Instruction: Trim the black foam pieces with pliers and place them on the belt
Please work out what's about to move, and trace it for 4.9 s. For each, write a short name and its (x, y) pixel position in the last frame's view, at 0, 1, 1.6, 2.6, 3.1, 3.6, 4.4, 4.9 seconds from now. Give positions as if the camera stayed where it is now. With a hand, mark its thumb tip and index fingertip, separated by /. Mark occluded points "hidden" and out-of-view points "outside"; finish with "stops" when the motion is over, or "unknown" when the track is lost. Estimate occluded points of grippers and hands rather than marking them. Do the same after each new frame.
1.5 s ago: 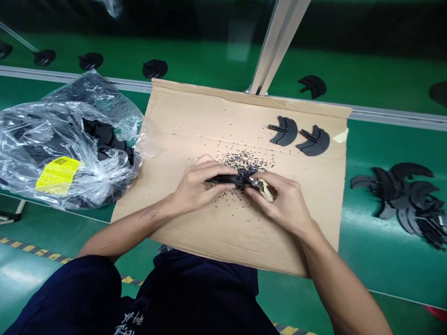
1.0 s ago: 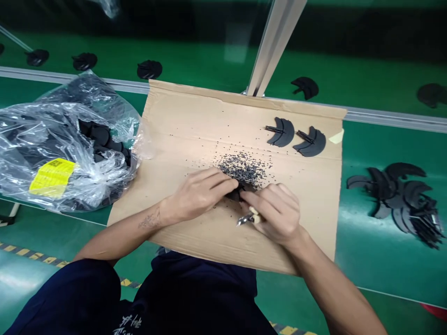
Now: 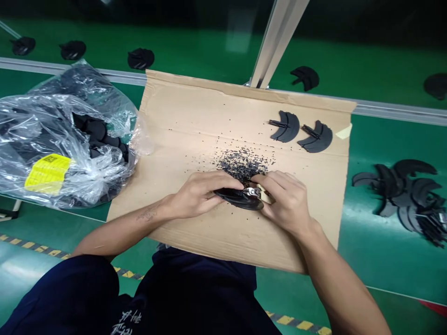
cutting pliers with cream handles: (258, 193) (257, 188) (269, 181) (262, 190) (283, 200) (289, 183) (295, 179) (293, 181)
round layered black foam piece: (238, 197) (240, 199) (223, 103) (199, 55) (182, 23) stops
black crescent foam piece: (306, 77) (306, 77) (306, 77) (273, 158) (256, 198) (257, 184) (262, 183) (261, 180)
black foam disc: hidden hidden hidden hidden hidden hidden (181, 142) (235, 175)
left hand: (229, 191)/(245, 189) (231, 195)/(251, 189) (193, 82)/(216, 98) (271, 43)/(266, 38) (237, 191)/(228, 191) (122, 116)/(116, 108) (170, 135)/(176, 148) (241, 179)/(234, 175)
right hand: (254, 185)/(249, 181) (265, 181)/(255, 173) (268, 179)/(263, 171) (270, 186)/(264, 181) (264, 192)/(256, 181) (264, 176)/(269, 177) (268, 171)/(276, 177) (264, 177)/(274, 182)

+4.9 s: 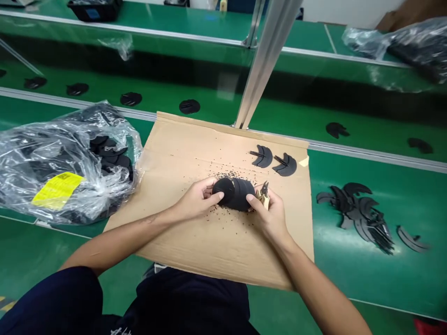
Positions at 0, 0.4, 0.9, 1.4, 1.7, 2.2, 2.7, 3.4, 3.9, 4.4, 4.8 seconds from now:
cutting pliers with cream handles: (265, 195) (263, 196) (261, 198) (255, 200) (253, 201) (249, 204) (248, 209) (245, 219) (245, 222) (243, 223) (251, 209)
black crescent foam piece: (242, 195) (242, 195) (242, 195) (237, 197) (234, 198) (232, 198) (230, 206) (226, 210) (224, 215) (223, 215) (223, 203)
black foam disc: (223, 192) (214, 187) (214, 190) (217, 190) (219, 193) (218, 195) (218, 202) (213, 205) (210, 210) (209, 211) (209, 200)
left hand: (227, 194)/(222, 192) (218, 190)/(217, 170) (217, 187)/(209, 183) (219, 189)/(210, 188) (222, 191)/(216, 188) (222, 194)/(218, 188) (225, 206)/(227, 196) (227, 211)/(230, 199) (228, 217)/(227, 204) (228, 217)/(224, 208) (224, 206)/(230, 195)
right hand: (244, 192)/(253, 197) (244, 192)/(254, 199) (242, 192)/(255, 201) (236, 197)/(248, 204) (232, 199)/(247, 207) (230, 201)/(240, 206) (230, 206)/(233, 205) (232, 210)/(228, 207) (230, 213)/(226, 210) (229, 214)/(226, 213) (234, 206)/(235, 203)

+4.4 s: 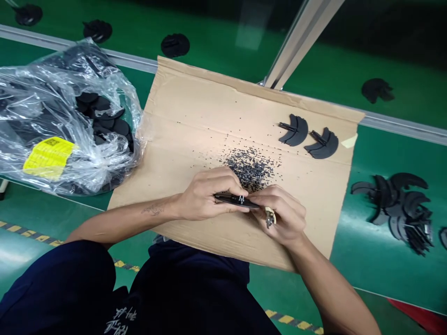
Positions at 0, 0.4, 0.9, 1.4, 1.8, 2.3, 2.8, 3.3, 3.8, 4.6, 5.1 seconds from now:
cutting pliers with cream handles: (270, 217) (283, 202) (264, 196) (263, 201) (261, 189) (270, 199) (276, 195) (263, 197) (263, 196) (264, 189) (267, 184)
black crescent foam piece: (241, 200) (241, 186) (239, 195) (239, 200) (237, 195) (241, 189) (243, 191) (245, 199) (245, 202) (236, 191) (216, 150)
black foam disc: (227, 197) (227, 184) (227, 193) (229, 198) (227, 195) (230, 186) (233, 187) (235, 195) (235, 198) (225, 193) (206, 151)
left hand: (251, 209)/(248, 197) (248, 194)/(257, 181) (245, 198)/(256, 192) (246, 202)/(257, 197) (243, 195)/(257, 190) (247, 192)/(247, 183) (238, 186)/(253, 184) (242, 196)/(257, 190) (242, 196)/(257, 193) (240, 196)/(258, 188) (227, 127)/(230, 146)
right hand: (251, 202)/(247, 201) (258, 195)/(261, 191) (260, 189)/(255, 189) (258, 188)/(259, 195) (266, 182)/(263, 187) (256, 191)/(253, 186) (272, 183)/(264, 182) (264, 186)/(258, 185) (264, 190)/(258, 184) (270, 182)/(265, 186) (275, 182)/(271, 184)

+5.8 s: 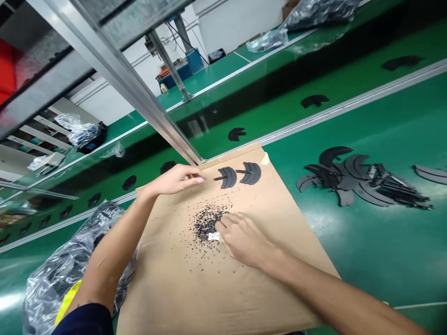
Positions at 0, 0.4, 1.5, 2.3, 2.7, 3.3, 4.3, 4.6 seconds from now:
cutting pliers with cream handles: (217, 236) (215, 240) (217, 221) (218, 217) (216, 252) (213, 216) (212, 220) (211, 221)
black crescent foam piece: (236, 134) (240, 136) (209, 217) (210, 217) (209, 230) stops
black foam disc: hidden hidden hidden (109, 245) (187, 239) (183, 240) (184, 234) (190, 233)
left hand: (203, 176)/(204, 177) (237, 138)/(244, 132) (176, 233)/(181, 226) (104, 235)/(110, 221) (187, 228)/(197, 234) (188, 232)/(193, 231) (191, 238)/(183, 214) (193, 238)/(190, 214)
right hand: (224, 233)/(222, 233) (224, 237)/(220, 234) (197, 225)/(207, 220) (203, 219)/(215, 223) (213, 231)/(201, 237) (195, 231)/(206, 223) (193, 233)/(208, 228) (192, 234)/(208, 229)

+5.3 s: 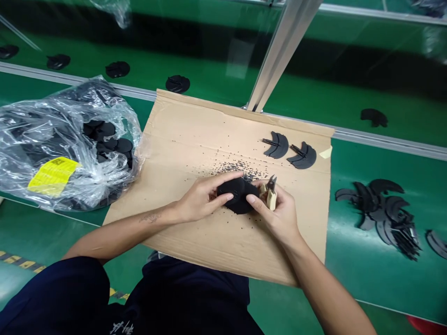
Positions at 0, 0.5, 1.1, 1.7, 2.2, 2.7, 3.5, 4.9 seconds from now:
cutting pliers with cream handles: (271, 193) (264, 213) (260, 219) (254, 218) (257, 219) (253, 197) (249, 202) (242, 223)
black crescent foam piece: (242, 196) (236, 200) (234, 205) (230, 208) (230, 206) (227, 193) (231, 201) (234, 198)
black foam disc: (230, 192) (222, 197) (221, 202) (217, 205) (217, 203) (216, 192) (221, 198) (225, 194)
left hand: (233, 195)/(245, 171) (237, 205)/(244, 189) (240, 214)/(243, 199) (237, 213)/(233, 204) (240, 217)/(237, 204) (230, 198)/(237, 190) (232, 204)/(241, 197) (226, 191)/(238, 190)
right hand: (246, 191)/(251, 189) (244, 204)/(244, 203) (242, 209)/(240, 209) (240, 207)/(236, 209) (237, 210)/(236, 210) (247, 194)/(244, 187) (247, 196)/(243, 190) (241, 207)/(234, 206)

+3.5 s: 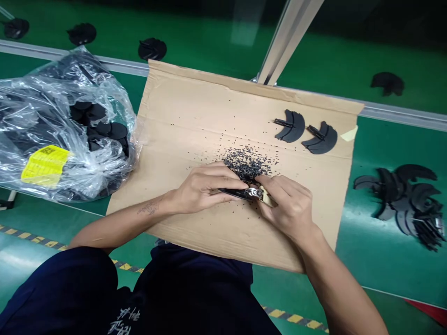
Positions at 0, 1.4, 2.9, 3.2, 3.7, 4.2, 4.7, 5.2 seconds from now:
cutting pliers with cream handles: (259, 193) (251, 216) (264, 190) (265, 185) (264, 179) (258, 184) (249, 188) (250, 188)
black crescent foam piece: (240, 194) (243, 189) (249, 193) (244, 192) (216, 78) (223, 60) (217, 58) (211, 55)
black foam disc: (228, 191) (233, 185) (238, 190) (233, 191) (201, 76) (214, 60) (210, 58) (206, 55)
black crescent foam piece: (388, 83) (388, 83) (388, 83) (388, 83) (388, 83) (388, 83) (388, 83) outside
left hand: (240, 196)/(251, 189) (234, 181)/(247, 180) (236, 186)/(249, 183) (234, 190)/(254, 184) (202, 29)/(215, 70) (220, 50)/(223, 50) (247, 46)/(243, 50) (369, 88)/(363, 91)
right hand: (257, 186)/(253, 180) (251, 199)/(242, 198) (262, 183)/(255, 180) (267, 179)/(261, 172) (272, 178)/(267, 174) (266, 185)/(265, 185) (261, 190)/(256, 186) (260, 190)/(257, 186)

